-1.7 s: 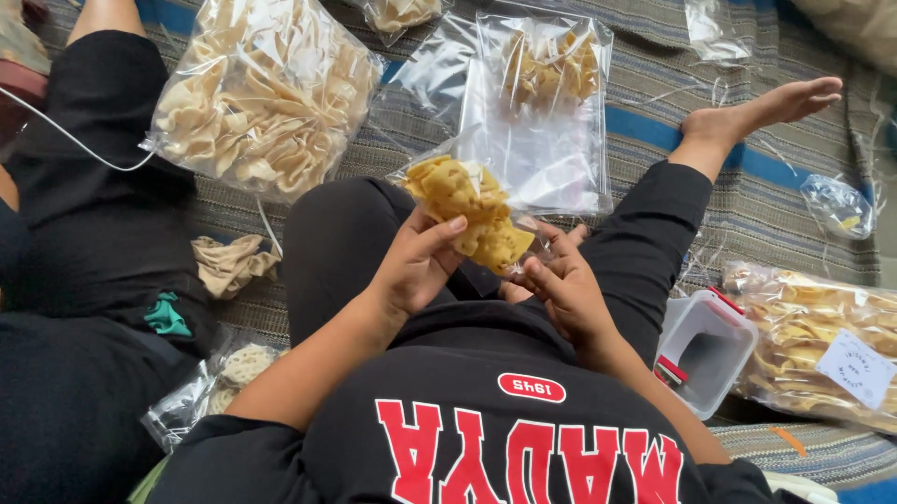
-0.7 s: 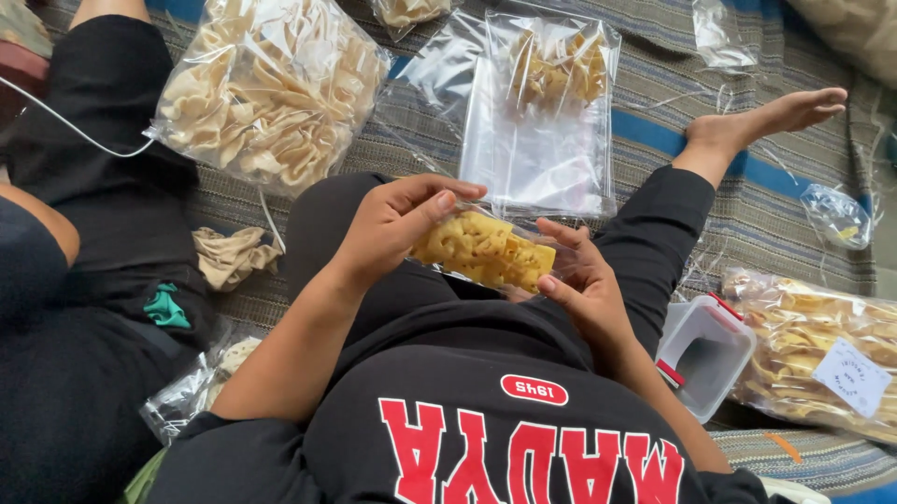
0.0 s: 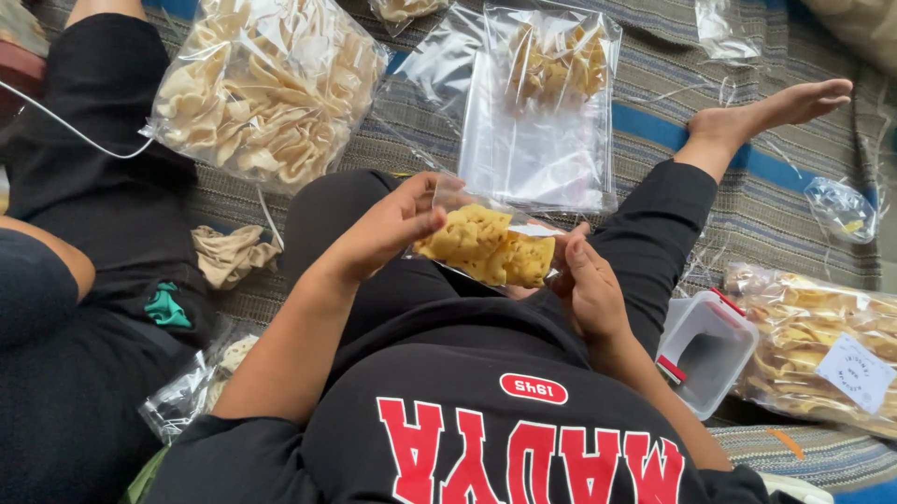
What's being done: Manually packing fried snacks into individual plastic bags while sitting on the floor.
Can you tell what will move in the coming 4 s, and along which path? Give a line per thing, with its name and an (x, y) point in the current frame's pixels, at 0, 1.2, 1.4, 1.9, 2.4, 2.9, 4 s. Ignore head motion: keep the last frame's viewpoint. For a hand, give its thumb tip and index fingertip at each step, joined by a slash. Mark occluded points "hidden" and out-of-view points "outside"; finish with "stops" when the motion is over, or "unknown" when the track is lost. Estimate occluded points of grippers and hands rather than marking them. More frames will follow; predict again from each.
small packet of yellow fried snacks: (485, 246) (655, 198) (631, 206) (569, 223) (531, 146) (505, 105) (487, 83)
large clear plastic bag partly filled with snack packets: (544, 106) (544, 106) (551, 96) (551, 85) (550, 85) (544, 102) (533, 110)
left hand: (447, 211)/(462, 186) (518, 209)/(518, 187) (517, 190)/(531, 179) (525, 183)/(547, 161) (533, 176)/(557, 163) (512, 209)/(513, 199) (492, 210)/(490, 208)
right hand: (567, 241)/(533, 243) (673, 222)/(679, 215) (667, 233)/(666, 216) (598, 229)/(604, 213) (550, 176)/(559, 164) (497, 143)/(523, 133) (509, 134)/(517, 116)

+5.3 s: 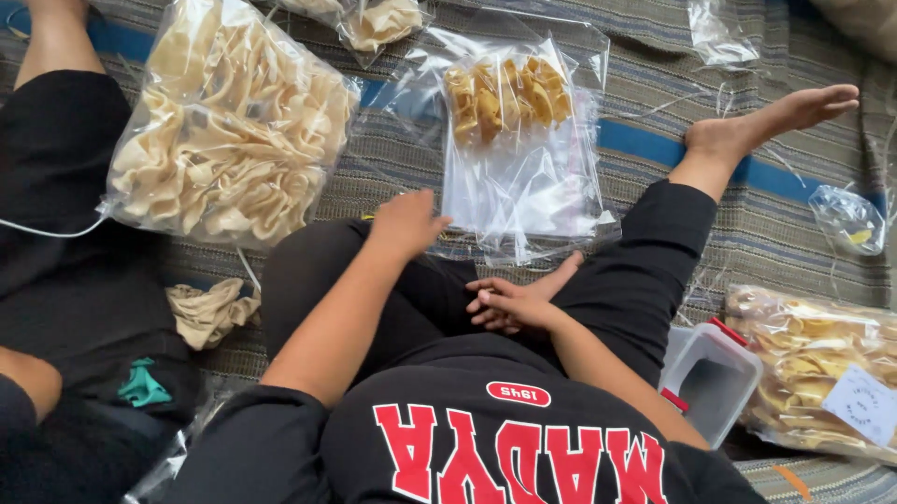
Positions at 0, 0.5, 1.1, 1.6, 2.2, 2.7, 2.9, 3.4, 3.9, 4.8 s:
small packet of yellow fried snacks: hidden hidden hidden hidden (217, 267) (507, 278) (501, 274) (492, 280) (510, 268) (462, 257)
left hand: (449, 217)/(427, 208) (223, 334)/(223, 304) (271, 385)/(261, 339) (241, 457)/(270, 414) (189, 287)/(144, 272) (473, 265)/(470, 256) (479, 288)/(458, 242) (457, 246)/(462, 246) (453, 251)/(454, 241) (463, 259)/(447, 228)
right hand: (479, 295)/(470, 285) (489, 278)/(485, 274) (491, 279)/(487, 273) (492, 281)/(486, 277) (495, 283)/(491, 276) (525, 289)/(538, 255) (520, 292)/(534, 256) (534, 272)/(531, 261) (548, 269)/(557, 253) (510, 285)/(511, 277)

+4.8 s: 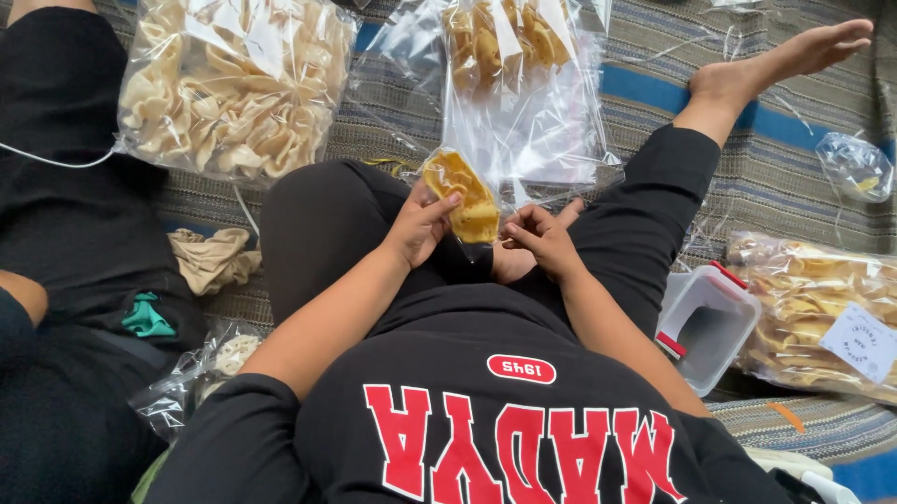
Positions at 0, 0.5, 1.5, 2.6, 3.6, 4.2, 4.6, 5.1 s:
small packet of yellow fried snacks: (461, 197) (462, 199) (610, 226) (499, 166) (489, 142) (501, 166) (496, 170) (493, 140)
large clear plastic bag partly filled with snack packets: (519, 91) (519, 91) (519, 91) (522, 105) (528, 112) (542, 127) (540, 125) (536, 119)
left hand: (462, 196)/(446, 167) (456, 189)/(448, 167) (510, 217)/(522, 198) (461, 49)/(453, 54) (530, 168)/(514, 169) (515, 83)/(504, 88) (516, 244)/(497, 219) (505, 263)/(499, 255)
right hand: (509, 226)/(510, 220) (504, 225)/(508, 218) (635, 239)/(635, 214) (507, 202)/(520, 167) (489, 189)/(510, 158) (500, 190)/(505, 166) (492, 193)/(515, 186) (490, 160)/(501, 157)

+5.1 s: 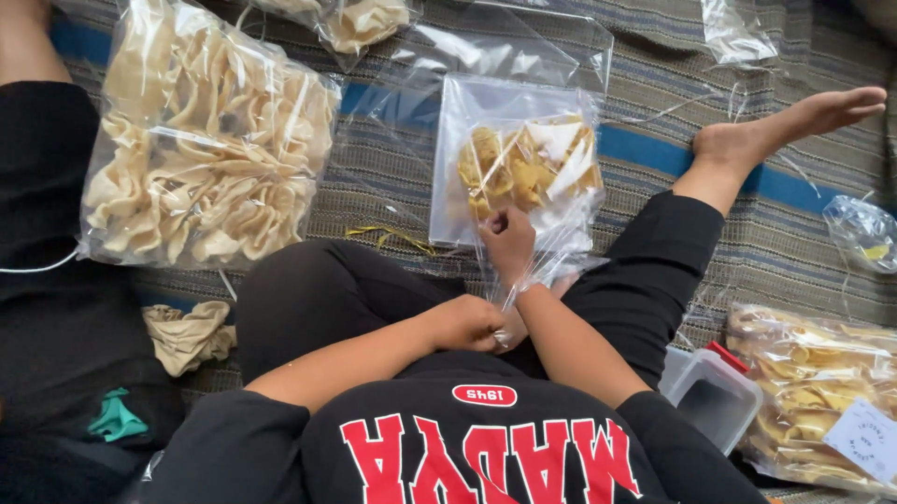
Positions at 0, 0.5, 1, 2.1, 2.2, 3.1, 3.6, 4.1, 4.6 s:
small packet of yellow fried snacks: (486, 207) (456, 198) (451, 201) (452, 202) (453, 203) (458, 206) (457, 218) (527, 318) (645, 200)
large clear plastic bag partly filled with snack packets: (530, 199) (506, 197) (501, 201) (502, 202) (502, 203) (503, 201) (498, 193) (496, 181) (498, 195)
left hand: (497, 344)/(490, 335) (483, 334)/(473, 330) (481, 332)/(469, 328) (501, 322)/(471, 316) (502, 301)/(474, 305) (448, 235)/(440, 235) (450, 150)/(425, 166) (437, 125)/(400, 137) (484, 317)/(483, 305)
right hand: (482, 227)/(494, 225) (466, 235)/(457, 226) (462, 240)/(457, 230) (461, 239)/(461, 232) (461, 239)/(461, 232) (472, 227)/(475, 218) (469, 242)/(470, 240) (566, 335)/(568, 323) (616, 300)/(622, 274)

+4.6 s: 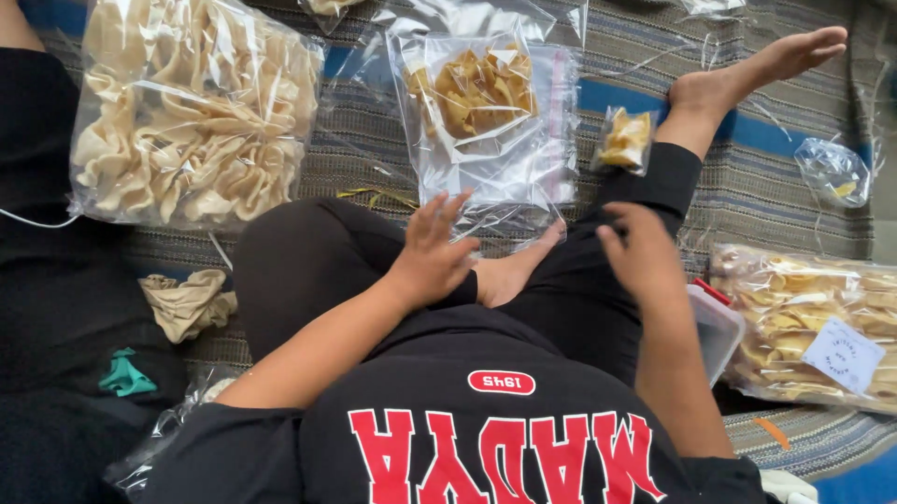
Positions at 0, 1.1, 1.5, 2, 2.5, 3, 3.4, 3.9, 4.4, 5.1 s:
small packet of yellow fried snacks: (625, 141) (614, 123) stops
large clear plastic bag partly filled with snack packets: (484, 133) (470, 109) (465, 92) (481, 104) (481, 102) (476, 94) (469, 91) (464, 82) (463, 88) (469, 89)
left hand: (477, 256)/(475, 243) (473, 232)/(502, 211) (479, 235)/(506, 228) (476, 245)/(501, 235) (478, 238)/(469, 246) (471, 228)/(489, 212) (477, 224)/(488, 212) (477, 234)/(501, 215) stops
right hand: (603, 231)/(607, 207) (463, 160)/(476, 147) (436, 143)/(462, 125) (429, 149)/(466, 144) (438, 146)/(448, 141) (475, 148)/(492, 142) (488, 129)/(496, 112) (436, 146)/(429, 114) (440, 137)/(441, 111) (479, 137)/(477, 114)

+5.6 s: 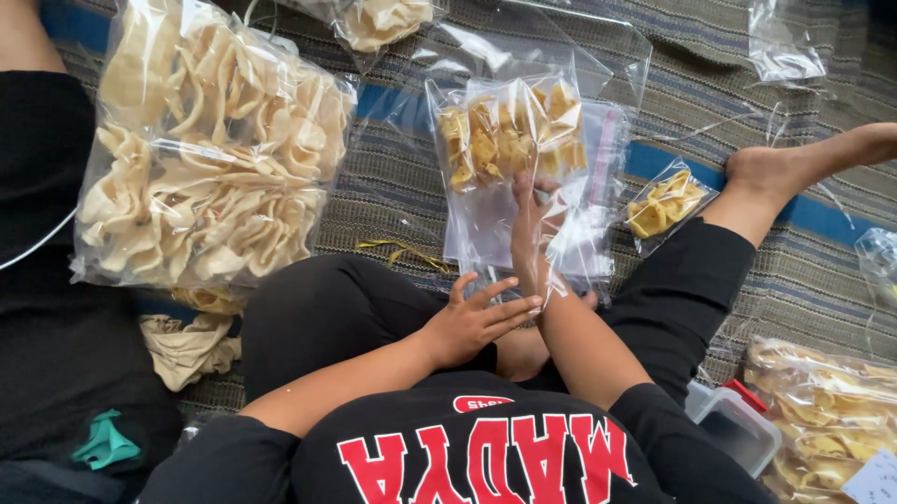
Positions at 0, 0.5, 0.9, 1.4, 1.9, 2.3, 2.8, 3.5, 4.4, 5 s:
small packet of yellow fried snacks: (666, 203) (666, 203) (666, 203) (666, 203) (666, 203) (666, 203) (666, 203) (680, 216) (519, 354) (470, 449)
large clear plastic bag partly filled with snack packets: (514, 176) (516, 179) (520, 183) (515, 170) (512, 170) (511, 163) (508, 156) (514, 168) stops
left hand: (507, 320)/(533, 309) (505, 321)/(534, 312) (506, 321)/(532, 308) (507, 321)/(535, 311) (508, 320)/(534, 307) (486, 291)/(522, 277) (489, 290)/(528, 279) (502, 328)/(526, 307) (537, 366)/(525, 308) (482, 480)/(468, 392)
right hand: (528, 172)/(529, 177) (516, 184)/(565, 177) (523, 194)/(546, 195) (475, 216)/(478, 197) (462, 209)/(457, 187) (485, 206)/(485, 187) (495, 239)/(507, 185) (635, 251)/(675, 209) (539, 432)/(584, 414) (540, 498)/(532, 478)

